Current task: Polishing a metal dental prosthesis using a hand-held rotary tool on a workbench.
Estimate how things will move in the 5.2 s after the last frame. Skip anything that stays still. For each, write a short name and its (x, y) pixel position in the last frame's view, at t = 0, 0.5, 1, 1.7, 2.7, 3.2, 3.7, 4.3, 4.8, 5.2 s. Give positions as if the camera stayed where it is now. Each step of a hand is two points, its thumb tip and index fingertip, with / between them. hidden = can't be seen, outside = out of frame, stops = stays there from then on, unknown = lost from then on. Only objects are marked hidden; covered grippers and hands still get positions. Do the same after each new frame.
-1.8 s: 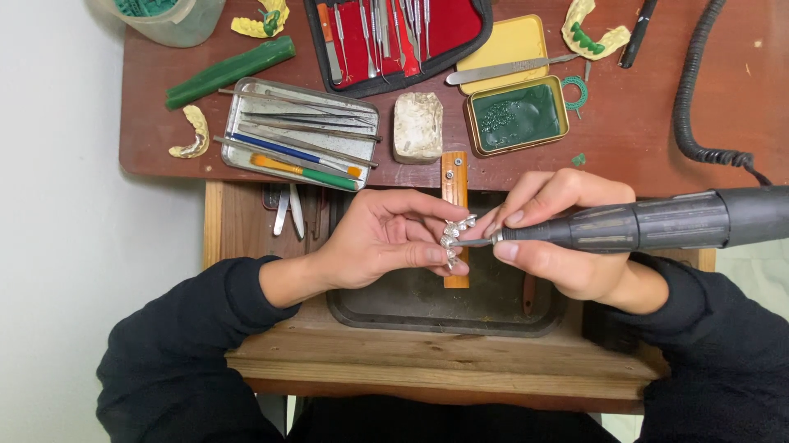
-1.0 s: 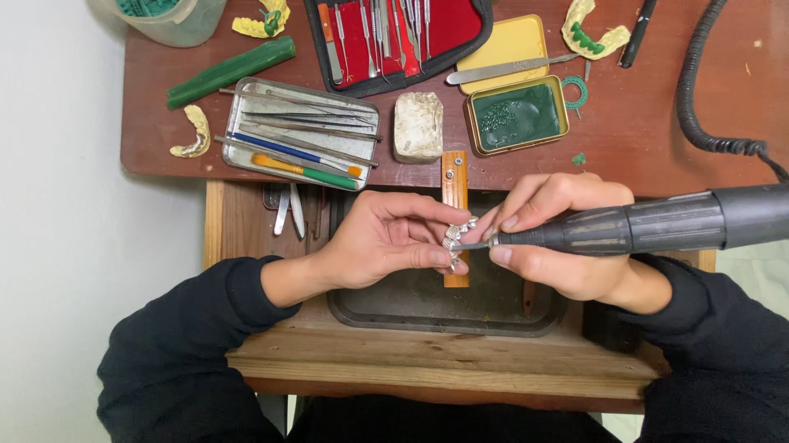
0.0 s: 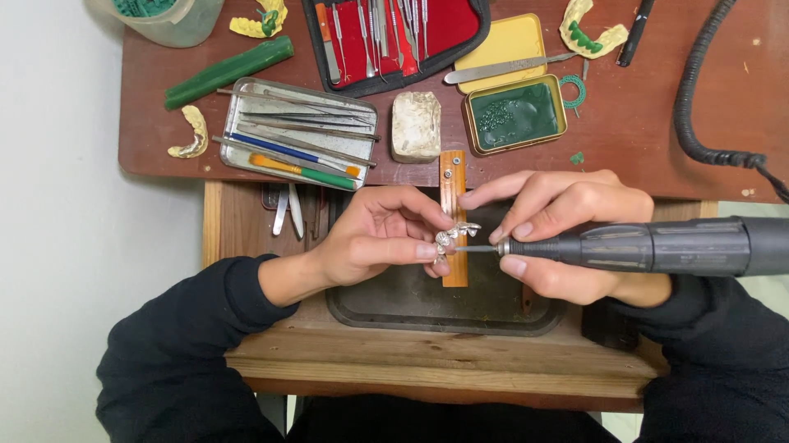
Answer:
dark gray corded rotary tool: (653, 247) (647, 240) (641, 251) (640, 251) (638, 253) (641, 254) (634, 256) (636, 249) stops
left hand: (424, 254)/(442, 226) (430, 268)/(447, 226) (433, 274)/(445, 232) (434, 275)/(446, 235) (437, 277)/(446, 239) (435, 287)/(439, 248) stops
right hand: (511, 262)/(532, 241) (506, 255)/(526, 231) (500, 255)/(521, 236) (497, 258)/(521, 239) (497, 259)/(520, 243) (504, 261)/(524, 242) (497, 260)/(516, 244) (496, 260)/(519, 242) stops

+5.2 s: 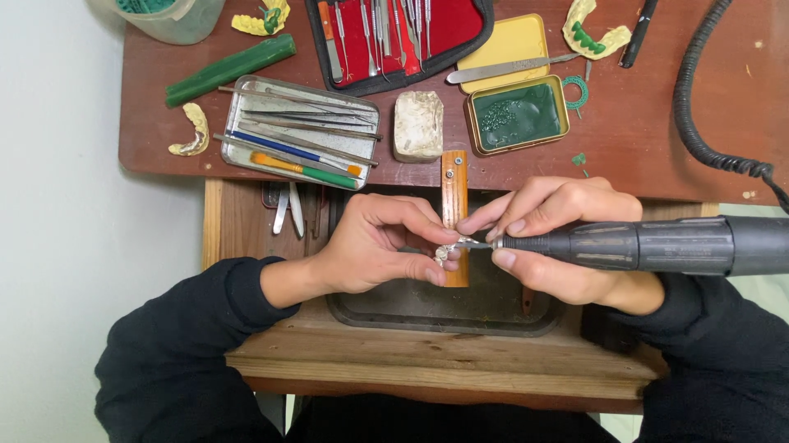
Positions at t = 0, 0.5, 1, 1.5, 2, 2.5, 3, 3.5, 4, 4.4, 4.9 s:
silver metal dental prosthesis: (452, 247) (452, 235) (445, 225) (441, 244) (440, 248) (440, 250) (438, 251) (440, 252) (439, 251) (439, 252) (446, 260)
dark gray corded rotary tool: (644, 246) (661, 276) (635, 288) (624, 287) (618, 292) (619, 292) (616, 294) (622, 292) (623, 291) (623, 292) (618, 299)
left hand: (437, 281)/(446, 244) (432, 250)/(444, 230) (434, 256)/(429, 205) (440, 265)/(435, 224) (442, 266)/(437, 232) (445, 267)/(437, 235) (444, 267)/(435, 237) (443, 269)/(435, 237) (441, 268)/(435, 237) (442, 268)/(436, 238) (444, 269)/(437, 256)
right hand: (503, 254)/(527, 236) (523, 259)/(553, 235) (502, 268)/(521, 244) (492, 272)/(512, 255) (484, 273)/(512, 263) (485, 272)/(512, 262) (484, 275)/(510, 267) (491, 274)/(515, 263) (491, 274)/(516, 263) (492, 276)/(514, 264) (486, 278)/(511, 270)

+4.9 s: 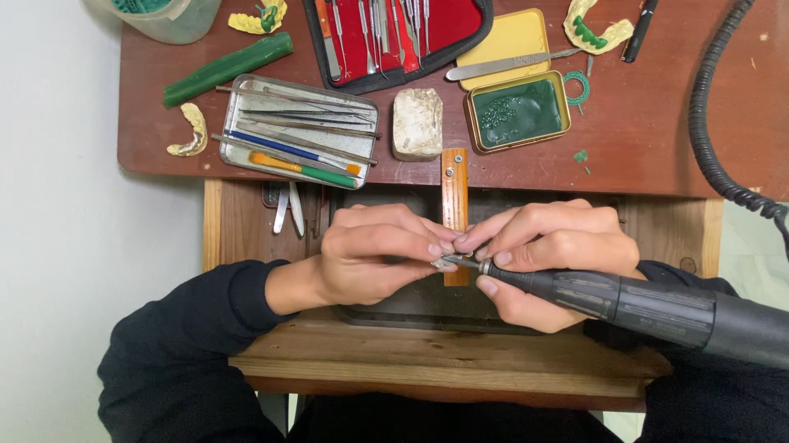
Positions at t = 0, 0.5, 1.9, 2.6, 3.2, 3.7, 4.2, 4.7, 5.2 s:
dark gray corded rotary tool: (624, 302) (613, 321) (640, 328) (652, 286) (633, 287) (627, 294) (634, 292) (633, 293) (629, 297)
left hand: (443, 267)/(435, 254) (437, 259)/(428, 257) (440, 259)/(424, 257) (439, 266)/(444, 246) (440, 268)/(446, 257) (440, 266)/(445, 258) (443, 268)/(448, 259) stops
right hand: (486, 278)/(512, 270) (475, 284)/(500, 280) (499, 286)/(529, 274) (513, 270)/(542, 246) (493, 260)/(523, 249) (489, 265)/(517, 258) (496, 265)/(522, 256) (494, 267)/(520, 255) (492, 269)/(516, 261)

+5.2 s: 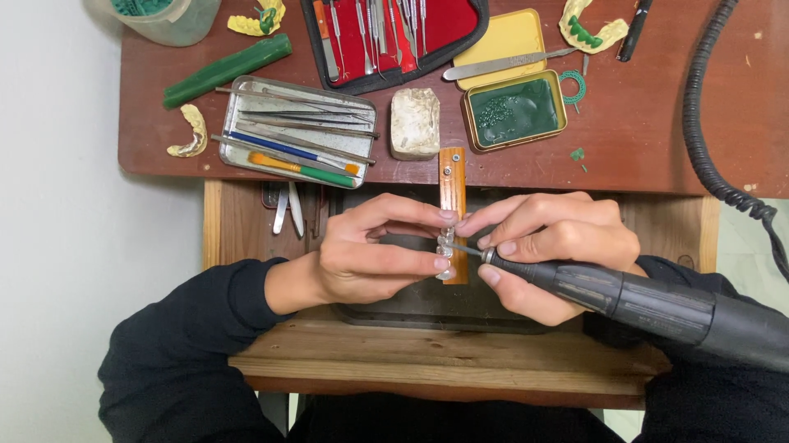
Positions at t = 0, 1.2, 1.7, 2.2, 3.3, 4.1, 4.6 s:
dark gray corded rotary tool: (625, 295) (621, 299) (624, 293) (644, 261) (635, 270) (635, 256) (635, 258)
right hand: (489, 268)/(513, 260) (482, 265)/(511, 261) (483, 263)/(509, 257) (504, 257)/(526, 243) (492, 259)/(519, 252) stops

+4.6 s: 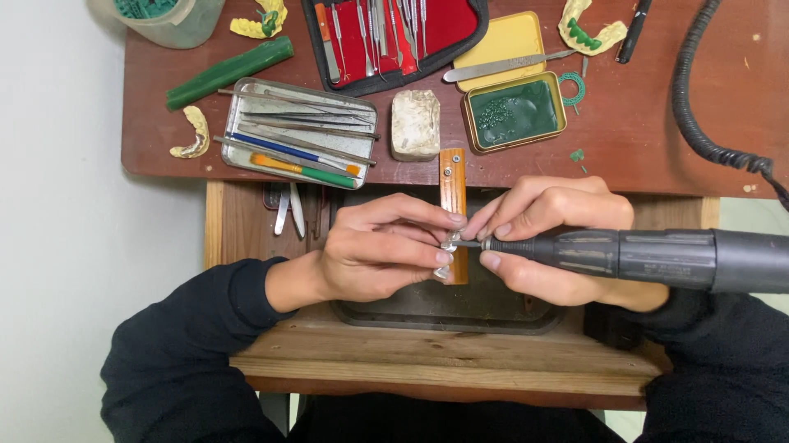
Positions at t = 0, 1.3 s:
dark gray corded rotary tool: (630, 255) (622, 288)

